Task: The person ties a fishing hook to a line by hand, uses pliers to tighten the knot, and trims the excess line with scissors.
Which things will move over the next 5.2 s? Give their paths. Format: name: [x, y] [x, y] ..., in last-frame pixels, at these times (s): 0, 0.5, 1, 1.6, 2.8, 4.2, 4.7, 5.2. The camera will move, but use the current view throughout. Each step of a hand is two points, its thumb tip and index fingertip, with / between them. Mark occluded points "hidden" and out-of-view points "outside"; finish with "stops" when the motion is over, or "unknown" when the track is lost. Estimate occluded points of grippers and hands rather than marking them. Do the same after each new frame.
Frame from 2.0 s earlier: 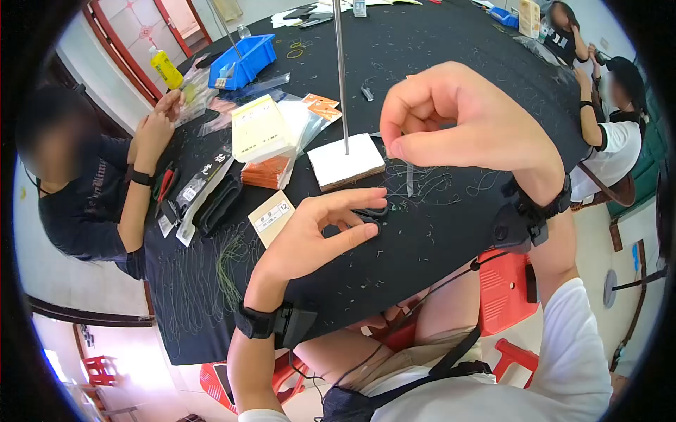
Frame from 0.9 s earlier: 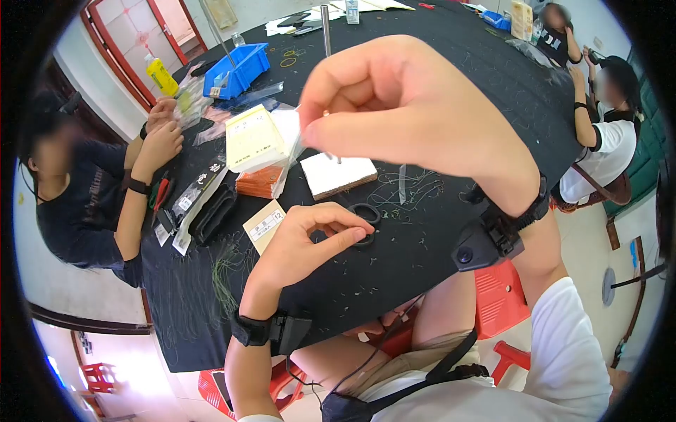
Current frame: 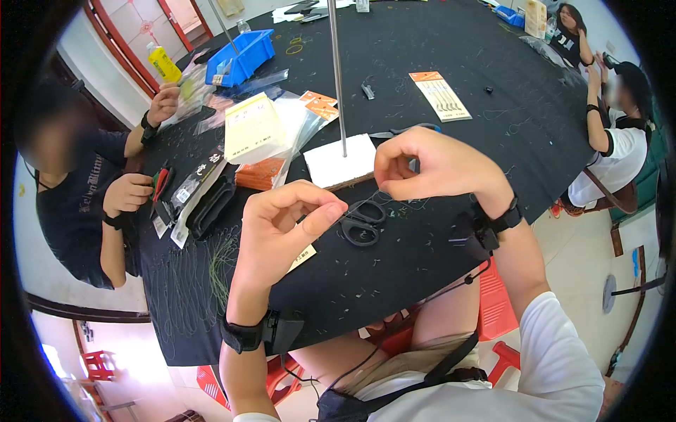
small metal fishing hook: hidden hidden hidden [317, 215] [343, 178] [329, 189] stops
thin green fishing line: [362, 202] [347, 183] [327, 197] [315, 210] [345, 191] [323, 191] [330, 190] [325, 194]
left hand: [336, 212]/[339, 204] [304, 188]/[309, 192] [296, 192]/[307, 196] [290, 182]/[301, 191] [340, 209]/[346, 205] [305, 181]/[318, 173] [325, 188]/[330, 178] [317, 183]/[326, 178]
right hand: [391, 190]/[390, 187] [382, 164]/[382, 163] [358, 198]/[347, 193] [337, 224]/[327, 219] [345, 179]/[341, 179] [341, 200]/[348, 193] [343, 199]/[350, 194] [337, 202]/[342, 193]

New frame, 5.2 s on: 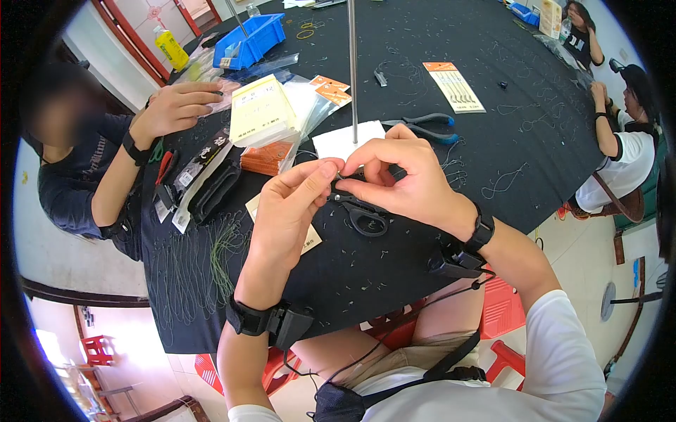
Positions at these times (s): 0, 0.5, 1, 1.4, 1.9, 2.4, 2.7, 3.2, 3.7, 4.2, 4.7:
small metal fishing hook: [339, 176] [342, 164] [343, 160] [338, 160] [339, 165] [340, 170] [339, 170] [343, 173] [347, 164] [338, 202] [336, 218]
thin green fishing line: [335, 179] [335, 166] [336, 162] [332, 161] [336, 166] [337, 172] [333, 171] [340, 175] [333, 172] [320, 199] [314, 212]
left hand: [327, 167]/[337, 162] [319, 164]/[332, 154] [322, 163]/[331, 155] [320, 167]/[322, 158] [326, 170]/[327, 158] [327, 173]/[329, 163] [324, 168]/[327, 161] [330, 174]/[331, 164] [306, 160]/[318, 169] [256, 170]/[280, 131] [263, 168]/[288, 119]
right hand: [348, 188]/[354, 179] [355, 175]/[359, 169] [357, 171]/[358, 162] [354, 169]/[354, 163] [352, 174]/[354, 168] [351, 180]/[353, 173] [350, 185]/[356, 175] [355, 182]/[361, 176] [361, 174]/[364, 172] [355, 209]/[362, 207] [353, 227]/[358, 221]

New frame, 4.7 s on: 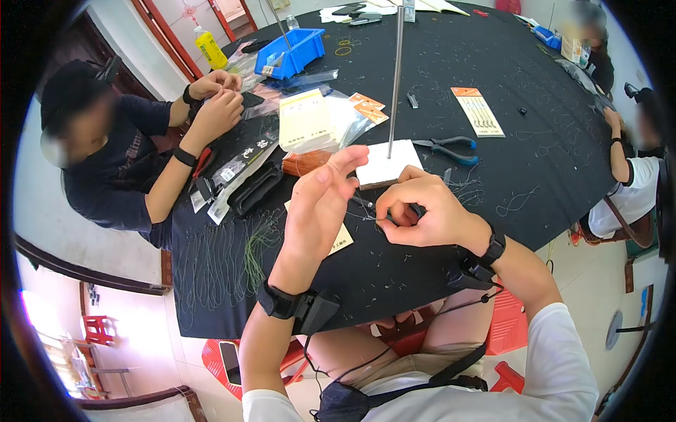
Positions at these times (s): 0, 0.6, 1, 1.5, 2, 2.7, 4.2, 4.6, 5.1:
small metal fishing hook: [373, 219] [372, 227] [383, 192] [396, 177] [392, 187] [392, 193] [392, 187] [391, 187] [386, 183]
thin green fishing line: [357, 212] [353, 214] [354, 185] [377, 181] [385, 190] [388, 196] [387, 188] [386, 188] [382, 184]
left hand: [321, 171]/[341, 132] [295, 159]/[300, 113] [289, 154]/[307, 124] [363, 182]/[361, 148] [377, 192]/[378, 185] [386, 194]/[386, 195] [384, 189]/[385, 189] [383, 188]/[384, 191] [376, 186]/[378, 183]
right hand: [386, 229]/[391, 223] [385, 236]/[388, 230] [393, 202]/[398, 196] [407, 184]/[408, 177] [404, 195]/[405, 188] [403, 199]/[405, 191] [401, 194]/[404, 185] [402, 197]/[404, 187] [400, 185]/[395, 180]

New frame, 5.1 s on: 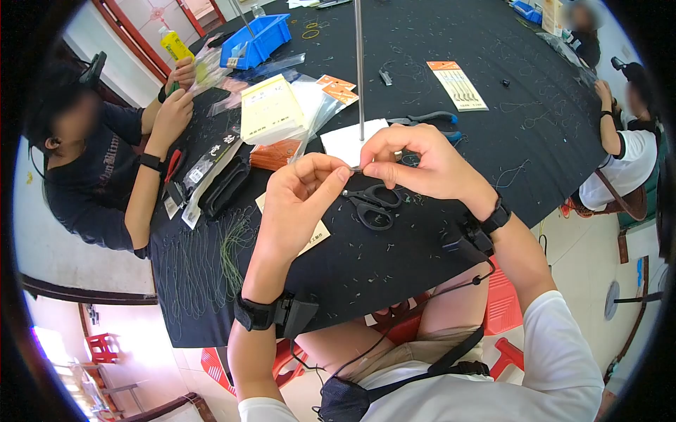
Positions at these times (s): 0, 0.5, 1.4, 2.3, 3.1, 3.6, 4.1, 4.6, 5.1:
small metal fishing hook: [356, 169] [355, 170] [349, 213] [370, 166] [371, 181] [369, 184] [360, 175] [359, 177] [357, 168]
thin green fishing line: [352, 171] [351, 171] [327, 205] [350, 172] [363, 184] [364, 187] [354, 177] [354, 178] [352, 171]
left hand: [345, 174]/[347, 170] [344, 176]/[346, 171] [312, 158]/[289, 106] [319, 159]/[328, 136] [353, 182]/[363, 174] [359, 190]/[366, 188] [351, 180]/[355, 184] [349, 178]/[353, 183] [348, 174]/[354, 179]
right hand: [371, 170]/[365, 166] [372, 173]/[366, 168] [366, 215]/[366, 211] [386, 170]/[385, 166] [387, 181]/[384, 174] [385, 185]/[381, 179] [375, 180]/[370, 172] [372, 186]/[371, 177] [369, 172]/[370, 164]

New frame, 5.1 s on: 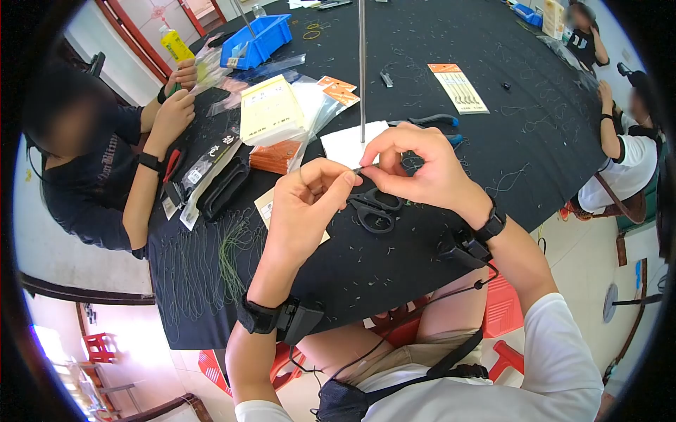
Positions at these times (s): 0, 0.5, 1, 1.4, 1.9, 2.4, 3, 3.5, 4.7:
small metal fishing hook: [359, 171] [360, 169] [358, 170] [359, 167] [361, 169] [358, 171] [362, 169] [359, 170] [301, 142]
thin green fishing line: [354, 173] [355, 171] [354, 172] [355, 170] [357, 171] [355, 173] [357, 172] [355, 172] [294, 150]
left hand: [349, 176]/[355, 181] [347, 172]/[356, 173] [345, 171]/[350, 173] [344, 169]/[350, 174] [348, 172]/[352, 172] [354, 178]/[351, 174] [353, 178]/[351, 171] [348, 176]/[352, 171] [296, 149]/[297, 149]
right hand: [371, 175]/[372, 166] [373, 173]/[377, 166] [373, 175]/[375, 170] [372, 172]/[377, 167] [373, 172]/[378, 167] [373, 179]/[377, 174] [373, 178]/[373, 168] [373, 172]/[373, 166] [449, 108]/[448, 136]

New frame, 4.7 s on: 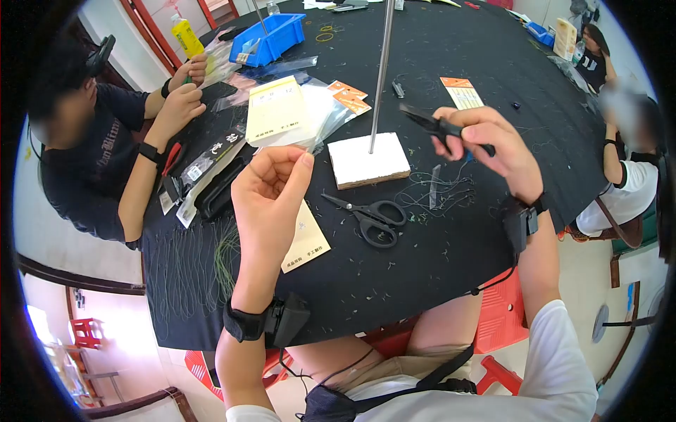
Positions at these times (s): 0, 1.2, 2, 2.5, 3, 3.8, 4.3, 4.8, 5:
blue-and-black pliers: [441, 129] [386, 172] [383, 172] [381, 175] [380, 175] [378, 176] [421, 151] [424, 139] [430, 140]
small metal fishing hook: [311, 150] [336, 161] [335, 161] [334, 161] [333, 162] [331, 165] [283, 148] [308, 152] [310, 152]
thin green fishing line: [303, 158] [332, 167] [331, 167] [329, 168] [327, 168] [326, 171] [231, 177] [254, 177] [256, 177]
left hand: [306, 157]/[306, 157] [327, 174]/[324, 167] [325, 173]/[323, 167] [325, 172]/[323, 168] [321, 172]/[318, 171] [318, 176]/[315, 173] [269, 155]/[269, 156] [302, 161]/[300, 161] [303, 160]/[302, 161]
right hand: [467, 129]/[462, 157] [402, 203]/[407, 186] stops

